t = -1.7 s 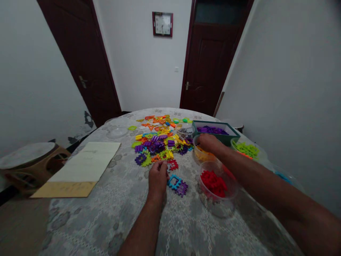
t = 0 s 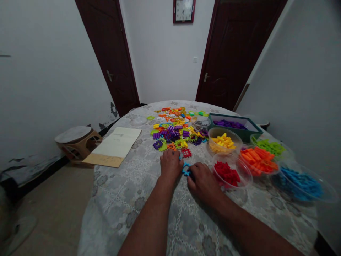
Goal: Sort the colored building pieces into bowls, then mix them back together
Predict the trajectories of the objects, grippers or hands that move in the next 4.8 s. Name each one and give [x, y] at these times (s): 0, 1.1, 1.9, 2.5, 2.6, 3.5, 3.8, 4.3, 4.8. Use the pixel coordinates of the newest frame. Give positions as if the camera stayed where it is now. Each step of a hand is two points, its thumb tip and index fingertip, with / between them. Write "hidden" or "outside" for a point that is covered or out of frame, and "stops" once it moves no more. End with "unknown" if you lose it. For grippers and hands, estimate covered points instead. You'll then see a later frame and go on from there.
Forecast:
blue square frame piece: [186, 169] [183, 164] [183, 162] [181, 156] [181, 155] [183, 157] [184, 157] [251, 155] [296, 164]
blue toothed piece: [181, 157] [186, 156] [185, 156] [182, 161] [183, 161] [183, 162] [183, 159] [182, 155] [186, 151]
purple toothed piece: hidden hidden [191, 166] [231, 114] hidden hidden hidden hidden hidden
gray gear piece: hidden hidden [186, 150] [187, 149] [188, 149] [201, 122] hidden hidden hidden
left hand: [180, 161]/[180, 155] [186, 149]/[185, 148] [187, 155]/[184, 150] [183, 152]/[182, 148] [184, 153]/[182, 148] [184, 154]/[184, 150] [187, 151]/[186, 147] [181, 151]/[181, 146] [186, 154]/[184, 147]
right hand: [191, 176]/[188, 173] [188, 170]/[183, 158] [191, 169]/[183, 158] [229, 115]/[229, 110] [212, 128]/[210, 128] [201, 124]/[200, 123] [185, 158]/[180, 154] [260, 162]/[257, 148] [305, 161]/[304, 160]

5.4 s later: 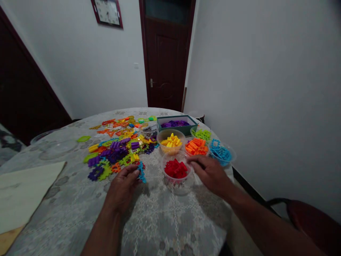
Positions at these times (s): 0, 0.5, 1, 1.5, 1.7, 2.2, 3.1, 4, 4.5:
blue toothed piece: [142, 172] [160, 169] [222, 143] [223, 146] hidden hidden hidden hidden hidden
heap of mixed colored pieces: [114, 156] [114, 156] [114, 156] [114, 156] [114, 156] [114, 156] hidden [123, 179] [127, 193]
left hand: [142, 171]/[138, 167] [148, 177]/[145, 173] [136, 168]/[132, 168] [135, 170]/[134, 170] [135, 171]/[136, 171] [108, 167]/[106, 162] unknown
right hand: [192, 163]/[186, 162] [168, 174]/[162, 170] [226, 141]/[222, 141] [224, 140]/[223, 141] [216, 148]/[211, 145] [128, 197]/[130, 177] [128, 202]/[125, 178] [129, 186]/[132, 169] [136, 177]/[136, 166]

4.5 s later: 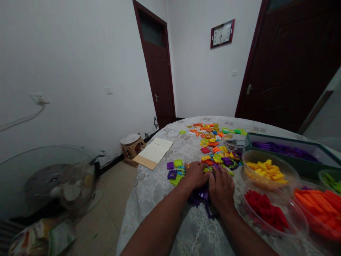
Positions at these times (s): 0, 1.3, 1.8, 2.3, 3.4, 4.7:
heap of mixed colored pieces: [200, 182] [204, 188] [205, 176] [208, 171] [201, 173] [199, 168]
bunch of purple pieces: hidden [201, 198] [201, 183] [201, 173] [191, 162] [201, 169]
left hand: [211, 171]/[209, 166] [205, 219]/[200, 175] [206, 194]/[200, 171] [205, 183]/[200, 167] [199, 164]/[193, 161] [209, 171]/[205, 166]
right hand: [211, 175]/[213, 167] [213, 176]/[212, 169] [212, 179]/[212, 170] [212, 179]/[212, 169] [204, 212]/[206, 188] [204, 184]/[210, 166]

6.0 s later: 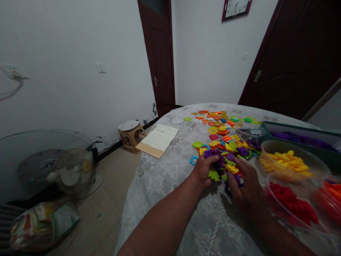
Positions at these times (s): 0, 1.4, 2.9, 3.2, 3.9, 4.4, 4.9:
lime green solid gear: [214, 175] [212, 173] [212, 178] [211, 176] [218, 174] [228, 185] [234, 192]
lime green toothed piece: hidden hidden [244, 159] [256, 156] outside hidden hidden
bunch of purple pieces: [213, 158] [213, 158] [217, 162] [215, 160] [221, 157] [227, 166] [243, 176]
left hand: [221, 157]/[219, 154] [218, 157]/[218, 156] [224, 162]/[222, 165] [221, 160]/[218, 161] [228, 156]/[224, 157] [240, 166]/[235, 169] [253, 177]/[246, 172]
right hand: [228, 175]/[233, 159] [236, 169]/[232, 159] [245, 169]/[246, 166] [264, 161]/[265, 155] outside outside [277, 182]/[269, 168]

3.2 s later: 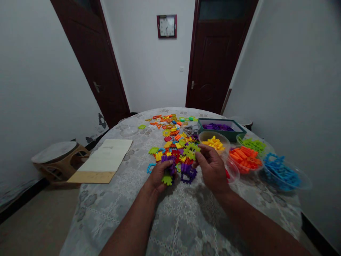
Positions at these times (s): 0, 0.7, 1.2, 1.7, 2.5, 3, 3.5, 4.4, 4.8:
lime green solid gear: [167, 180] [172, 175] [180, 182] [184, 186] [184, 184] [185, 187] [184, 186] [187, 190] [186, 187]
lime green toothed piece: [192, 150] [254, 139] hidden hidden hidden hidden hidden hidden hidden
bunch of purple pieces: [169, 164] [172, 159] [177, 166] [188, 169] [188, 169] [188, 167] [188, 170] [191, 176] [191, 173]
red gear piece: hidden hidden [196, 159] [196, 159] [218, 172] hidden hidden hidden hidden
purple gear piece: hidden hidden hidden hidden hidden [192, 167] [209, 148] hidden hidden
purple flat piece: hidden hidden hidden hidden hidden hidden hidden [194, 157] [217, 129]
left hand: [173, 161]/[172, 163] [177, 156]/[175, 158] [186, 162]/[183, 166] [194, 168]/[190, 165] [192, 169]/[189, 166] [193, 168]/[191, 165] [193, 168]/[191, 166] [199, 175]/[194, 169] [190, 174]/[191, 165]
right hand: [196, 153]/[197, 147] [261, 137]/[258, 135] [262, 136]/[256, 133] [206, 165]/[201, 156] [224, 162]/[217, 157] [192, 177]/[190, 163] [211, 151]/[208, 144] [199, 158]/[197, 158] [219, 132]/[218, 131]

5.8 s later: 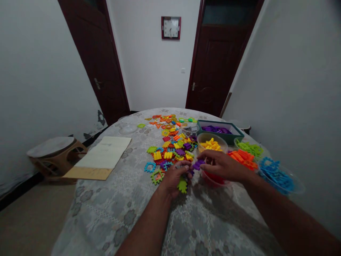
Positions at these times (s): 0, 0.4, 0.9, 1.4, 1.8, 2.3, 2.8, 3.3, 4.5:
lime green solid gear: [183, 186] [182, 187] [183, 193] [179, 183] [179, 180] [178, 179] [177, 178] [177, 178] [209, 153]
bunch of purple pieces: [189, 175] hidden hidden hidden hidden hidden hidden hidden [181, 179]
purple toothed piece: [198, 165] [219, 128] hidden hidden hidden hidden hidden hidden hidden
gray toothed piece: hidden [183, 170] [185, 172] [194, 164] [215, 162] [211, 157] [198, 131] hidden hidden
left hand: [191, 168]/[190, 164] [192, 174]/[191, 163] [195, 184]/[195, 174] [184, 164]/[190, 160] [181, 162]/[188, 160] [180, 160]/[184, 159] [177, 159]/[181, 158] [170, 155]/[179, 158] [185, 159]/[180, 162]
right hand: [201, 165]/[197, 161] [218, 125]/[219, 121] [188, 174]/[181, 173] [198, 163]/[196, 160] [221, 161]/[218, 158] [215, 157]/[214, 156] [200, 128]/[199, 126] [189, 177]/[184, 170] [217, 152]/[215, 153]

